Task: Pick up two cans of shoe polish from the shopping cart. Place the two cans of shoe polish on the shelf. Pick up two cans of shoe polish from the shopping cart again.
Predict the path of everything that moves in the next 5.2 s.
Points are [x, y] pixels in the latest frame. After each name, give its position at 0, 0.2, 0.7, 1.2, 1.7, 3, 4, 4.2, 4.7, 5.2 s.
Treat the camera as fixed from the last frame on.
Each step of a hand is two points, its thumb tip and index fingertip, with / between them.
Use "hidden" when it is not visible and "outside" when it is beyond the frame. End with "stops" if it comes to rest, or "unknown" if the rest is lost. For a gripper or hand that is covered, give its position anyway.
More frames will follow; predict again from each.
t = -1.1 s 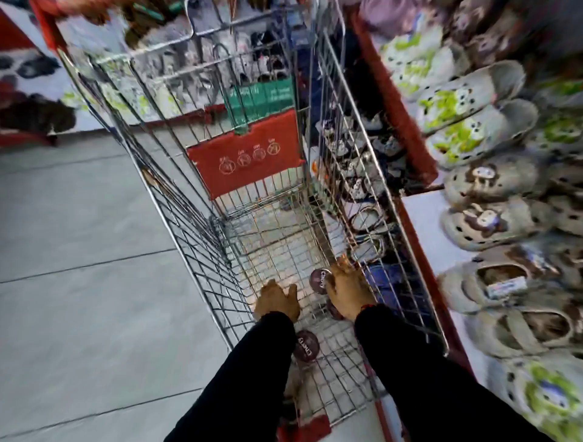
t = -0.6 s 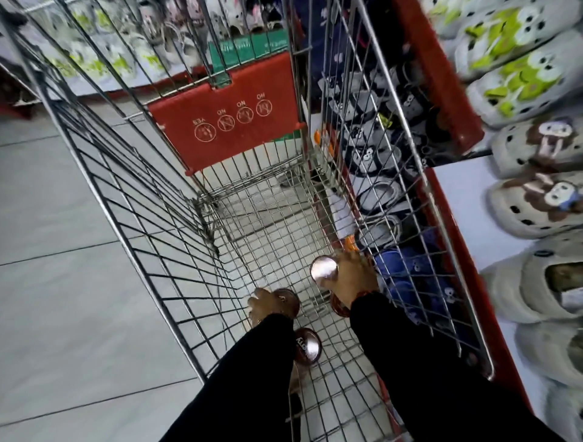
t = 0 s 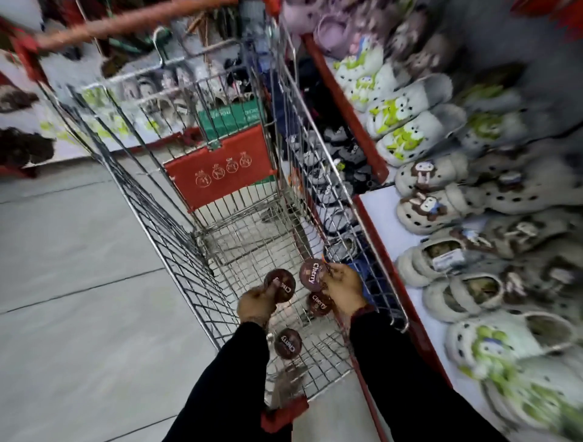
round maroon Cherry shoe polish tin: [280, 285] [286, 281] outside hidden hidden hidden hidden hidden hidden hidden
round maroon Cherry shoe polish tin: [315, 274] [337, 269] outside hidden hidden hidden hidden hidden hidden hidden
round maroon Cherry shoe polish tin: [288, 344] [288, 344] [288, 344] [288, 344] [288, 344] [288, 344] [288, 344] [288, 344] [290, 339] [288, 318]
left hand: [285, 279]/[278, 299] [288, 276]/[287, 294] [581, 346]/[549, 363] unknown
right hand: [318, 276]/[324, 266] [346, 275]/[353, 262] outside unknown

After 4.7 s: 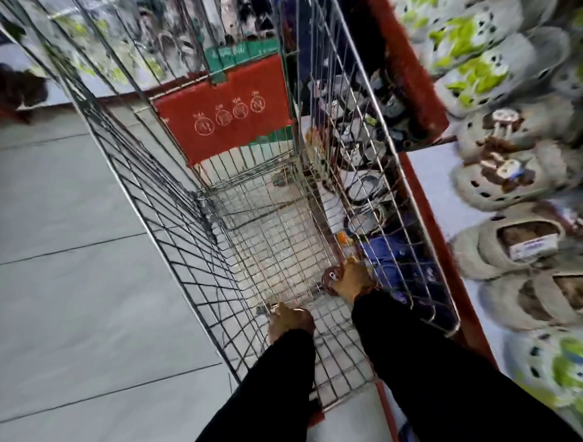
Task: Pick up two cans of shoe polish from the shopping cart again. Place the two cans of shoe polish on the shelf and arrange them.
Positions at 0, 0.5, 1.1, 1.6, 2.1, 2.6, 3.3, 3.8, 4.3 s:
round maroon Cherry shoe polish tin: [302, 320] [301, 297] [351, 273] hidden hidden hidden hidden hidden hidden
round maroon Cherry shoe polish tin: [333, 279] [335, 275] [439, 235] hidden hidden hidden hidden hidden hidden
left hand: [298, 311]/[288, 313] [304, 294]/[295, 305] [334, 273]/[336, 281] unknown
right hand: [327, 285]/[344, 271] [336, 275]/[344, 267] [464, 253]/[458, 231] unknown

